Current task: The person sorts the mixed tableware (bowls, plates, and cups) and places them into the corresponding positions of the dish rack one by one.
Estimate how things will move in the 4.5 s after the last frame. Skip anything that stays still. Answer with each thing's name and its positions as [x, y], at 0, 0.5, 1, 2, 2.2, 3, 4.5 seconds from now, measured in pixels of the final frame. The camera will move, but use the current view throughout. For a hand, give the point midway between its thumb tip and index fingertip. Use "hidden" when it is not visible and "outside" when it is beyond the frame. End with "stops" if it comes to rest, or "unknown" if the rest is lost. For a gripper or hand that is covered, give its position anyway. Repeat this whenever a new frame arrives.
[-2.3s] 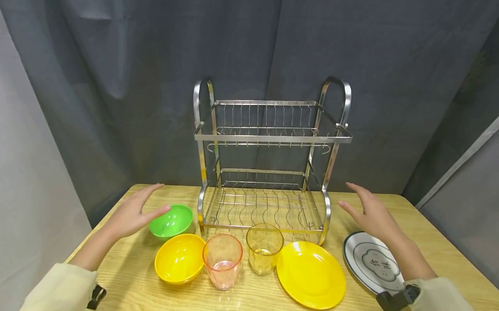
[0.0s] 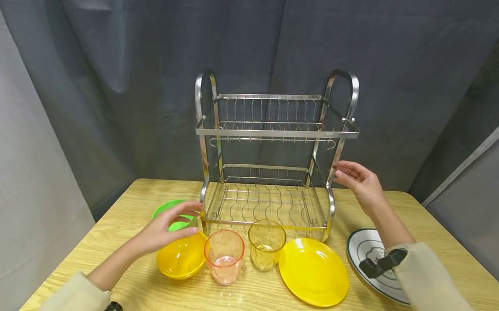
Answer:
pink transparent cup: [225, 257] [225, 257] [225, 257] [225, 257] [225, 256] [226, 257] [235, 217]
left hand: [209, 215] [218, 228] [224, 239] [233, 245] [234, 246] [234, 246] [245, 207]

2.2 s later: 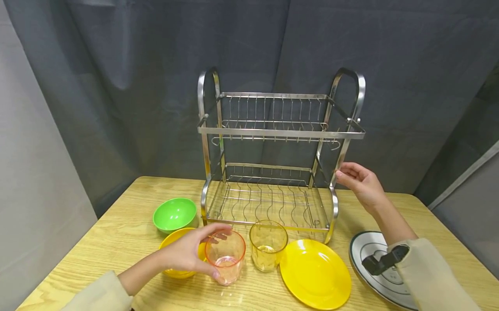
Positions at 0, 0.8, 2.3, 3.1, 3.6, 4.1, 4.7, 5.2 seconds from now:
pink transparent cup: [225, 257] [226, 257] [236, 218] [241, 202] [245, 195] [248, 190] [251, 186] [253, 184]
left hand: [234, 246] [235, 247] [246, 207] [251, 191] [255, 184] [257, 178] [260, 175] [261, 173]

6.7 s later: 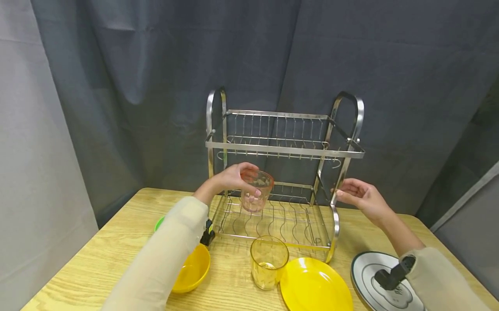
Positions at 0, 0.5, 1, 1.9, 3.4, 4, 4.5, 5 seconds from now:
pink transparent cup: [256, 191] [254, 188] [250, 183] [246, 182] stops
left hand: [265, 180] [263, 176] [259, 172] [253, 172] [255, 167] [261, 170] [258, 193] [269, 223]

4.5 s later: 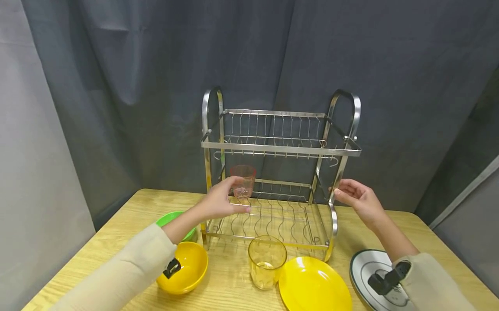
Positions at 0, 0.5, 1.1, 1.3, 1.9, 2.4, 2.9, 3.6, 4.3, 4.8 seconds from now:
yellow transparent cup: [267, 263] [267, 263] [267, 263] [267, 261] [266, 262] [264, 265] [264, 265] [267, 273] [273, 257] [271, 242]
left hand: [256, 193] [267, 223] [275, 245] [276, 247] [275, 249] [272, 252] [272, 253] [276, 260] [280, 247] [278, 232]

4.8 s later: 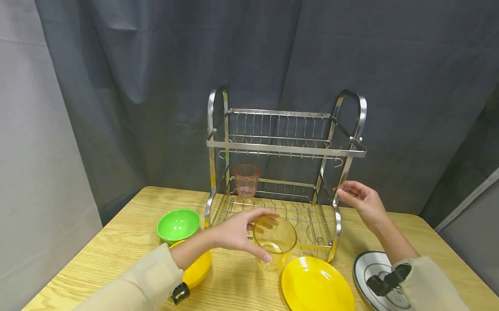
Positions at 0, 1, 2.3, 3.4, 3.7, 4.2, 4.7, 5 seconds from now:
yellow transparent cup: [274, 242] [273, 225] [277, 215] [278, 202] [278, 200] [279, 195] [280, 190] [278, 188]
left hand: [282, 232] [280, 215] [285, 205] [285, 191] [286, 188] [288, 184] [289, 179] [287, 178]

